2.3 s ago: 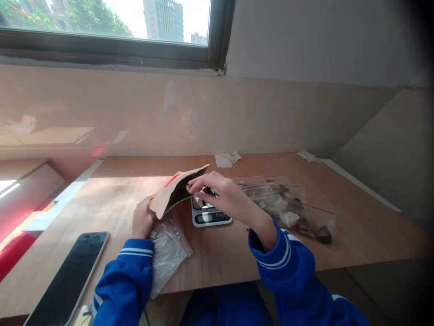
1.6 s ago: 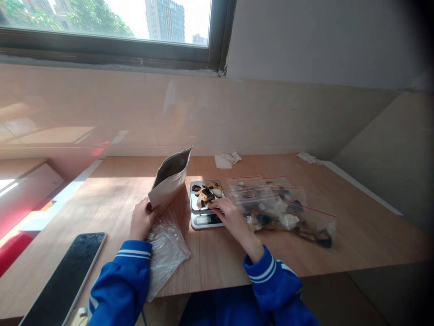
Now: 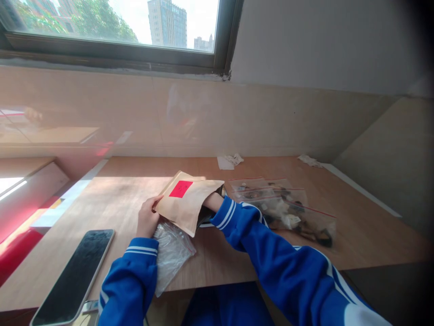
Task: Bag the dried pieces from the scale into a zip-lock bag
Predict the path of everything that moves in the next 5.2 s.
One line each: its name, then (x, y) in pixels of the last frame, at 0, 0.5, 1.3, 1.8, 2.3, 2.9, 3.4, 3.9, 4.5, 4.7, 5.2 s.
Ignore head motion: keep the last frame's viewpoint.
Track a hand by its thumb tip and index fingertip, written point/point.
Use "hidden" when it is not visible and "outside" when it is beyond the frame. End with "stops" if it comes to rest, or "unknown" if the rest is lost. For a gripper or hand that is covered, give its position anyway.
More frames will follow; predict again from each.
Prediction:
brown paper pouch: (186, 202) (158, 172) (167, 173) (166, 169) stops
clear zip-lock bag: (173, 251) (173, 251) (173, 251) (168, 239) (201, 248) (198, 243) (201, 246) (195, 238) (193, 228) (193, 226) (188, 211)
left hand: (160, 209)/(163, 197) (159, 199)/(151, 192) (161, 193)/(156, 192) (156, 185)/(141, 175) (199, 238)/(199, 218) (184, 240)/(183, 225) (180, 241)/(181, 220) (178, 224)/(155, 215) (199, 231)/(197, 214) (188, 227)/(194, 220) (166, 197)/(168, 196)

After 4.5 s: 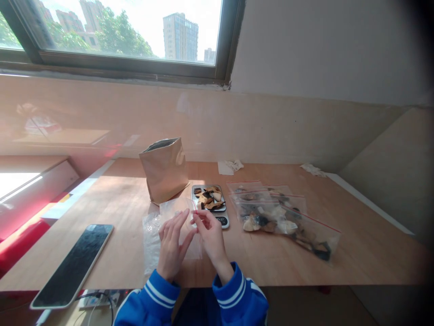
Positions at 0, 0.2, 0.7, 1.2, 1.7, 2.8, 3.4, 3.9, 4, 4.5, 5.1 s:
clear zip-lock bag: (183, 226) (184, 225) (181, 211) (183, 213) (186, 218) stops
bunch of dried brown and black pieces: (209, 198) (209, 198) (207, 198) (209, 198) (197, 201) (206, 196) (206, 199) (210, 189) (209, 187) (183, 209) (206, 192)
left hand: (192, 232)/(190, 215) (181, 227)/(187, 220) (163, 198)/(165, 197) (165, 202)/(169, 200) (170, 206)/(172, 205) (162, 207)/(168, 201) (161, 209)/(170, 204) (161, 209)/(169, 204) (163, 209)/(170, 204) stops
right hand: (195, 214)/(193, 214) (199, 213)/(197, 214) (219, 212)/(212, 203) (219, 210)/(212, 206) (199, 200)/(190, 192) (202, 207)/(199, 199) (204, 207)/(200, 200) (212, 194)/(212, 186) (213, 189)/(211, 182) (183, 206)/(182, 201) (212, 195)/(207, 189)

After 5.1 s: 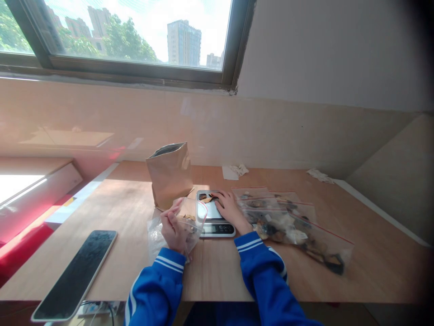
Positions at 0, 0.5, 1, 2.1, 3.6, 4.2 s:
clear zip-lock bag: (190, 225) (189, 225) (187, 230) (187, 225) (219, 229) (216, 237)
bunch of dried brown and black pieces: (211, 197) (212, 200) (188, 211) (187, 230) (223, 234) (215, 244)
left hand: (171, 215)/(177, 211) (171, 214)/(177, 211) (170, 213)/(176, 208) (164, 211)/(171, 209) (192, 222)/(199, 218) (194, 220)/(198, 221)
right hand: (218, 201)/(212, 195) (219, 198)/(215, 197) (183, 213)/(181, 204) (202, 195)/(199, 194) (239, 213)/(230, 213) (244, 222)/(236, 222)

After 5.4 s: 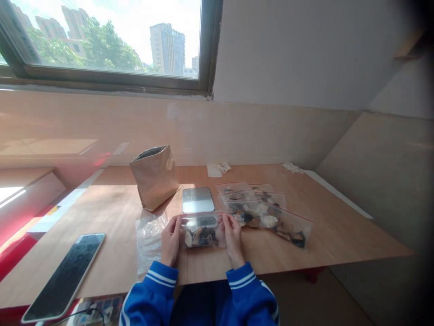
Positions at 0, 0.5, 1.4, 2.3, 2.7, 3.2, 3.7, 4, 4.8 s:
left hand: (181, 219)/(186, 218) (181, 220)/(184, 221) (187, 222)/(187, 221) (189, 222)/(189, 221) (190, 222)/(189, 221) (192, 225)/(191, 224) (193, 227)/(193, 224) (195, 228)/(194, 227) (196, 228)/(196, 227)
right hand: (225, 215)/(220, 217) (219, 218)/(219, 217) (216, 219)/(214, 217) (216, 217)/(214, 218) (214, 218)/(211, 217) (210, 220)/(209, 219) (211, 221)/(210, 221) (207, 224)/(205, 220) (210, 227)/(209, 222)

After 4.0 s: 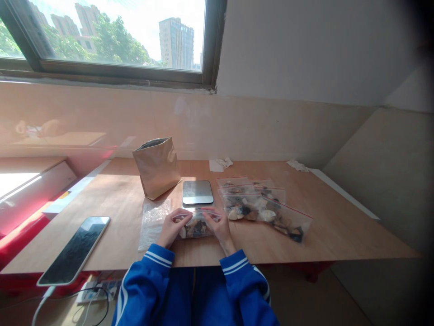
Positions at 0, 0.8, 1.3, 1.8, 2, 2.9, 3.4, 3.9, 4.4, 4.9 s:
left hand: (192, 216)/(192, 216) (193, 216)/(193, 216) (194, 215)/(193, 215) (195, 217)/(194, 216) (195, 216)/(194, 216) (197, 218)/(196, 217) (195, 217)/(194, 216) (195, 217)/(194, 216) (187, 214)/(192, 216) (174, 209)/(192, 222)
right hand: (204, 213)/(202, 210) (206, 216)/(205, 212) (209, 215)/(208, 216) (211, 214)/(210, 215) (211, 213)/(210, 214) (203, 219)/(202, 217) (201, 216)/(200, 216) (200, 215)/(199, 217) (206, 213)/(200, 217) (226, 206)/(204, 219)

